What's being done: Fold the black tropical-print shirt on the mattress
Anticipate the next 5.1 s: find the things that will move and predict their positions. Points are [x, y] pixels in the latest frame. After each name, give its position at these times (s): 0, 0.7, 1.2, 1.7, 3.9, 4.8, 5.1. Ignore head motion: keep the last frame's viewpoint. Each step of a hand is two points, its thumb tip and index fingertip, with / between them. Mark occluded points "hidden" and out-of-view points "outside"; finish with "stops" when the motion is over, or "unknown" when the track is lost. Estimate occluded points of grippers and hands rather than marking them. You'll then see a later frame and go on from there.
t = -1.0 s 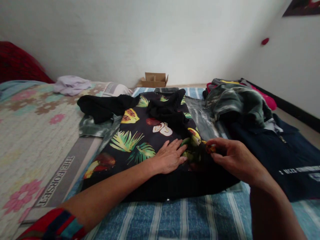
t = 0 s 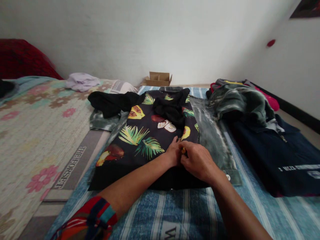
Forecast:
black tropical-print shirt: [155, 133] [153, 132] [152, 130] [156, 130] hidden [157, 127] [155, 126]
right hand: [186, 156]/[180, 151] [176, 162]/[175, 156] [179, 152]/[176, 153] [170, 154]/[172, 150] unknown

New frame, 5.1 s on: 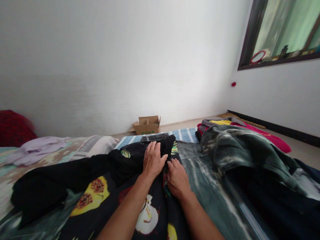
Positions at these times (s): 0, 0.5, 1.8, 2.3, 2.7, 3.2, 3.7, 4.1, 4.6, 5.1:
black tropical-print shirt: [133, 217] [134, 214] [135, 215] [137, 213] [139, 211] [139, 211] [139, 212] [139, 212] [139, 214] [139, 215]
left hand: [164, 154]/[161, 144] [161, 145]/[161, 144] unknown

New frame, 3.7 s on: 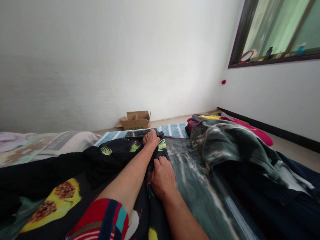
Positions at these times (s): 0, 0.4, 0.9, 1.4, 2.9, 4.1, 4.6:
black tropical-print shirt: [118, 219] [117, 219] [117, 221] [117, 223] outside outside outside
left hand: [157, 137]/[155, 134] [164, 141]/[165, 142] [166, 144]/[166, 141] [167, 145]/[166, 145] [166, 176]/[170, 166] unknown
right hand: [153, 172]/[154, 164] [153, 170]/[153, 163] [154, 170]/[152, 163] [154, 169]/[151, 161] [156, 173]/[156, 162] [161, 201]/[152, 200] [148, 230]/[149, 222]

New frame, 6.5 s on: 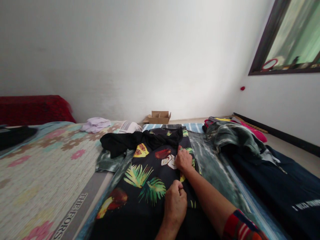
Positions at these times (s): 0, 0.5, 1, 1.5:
left hand: [179, 191]/[184, 192] [178, 171]/[178, 171] [177, 138]/[175, 140] [177, 141]/[175, 138]

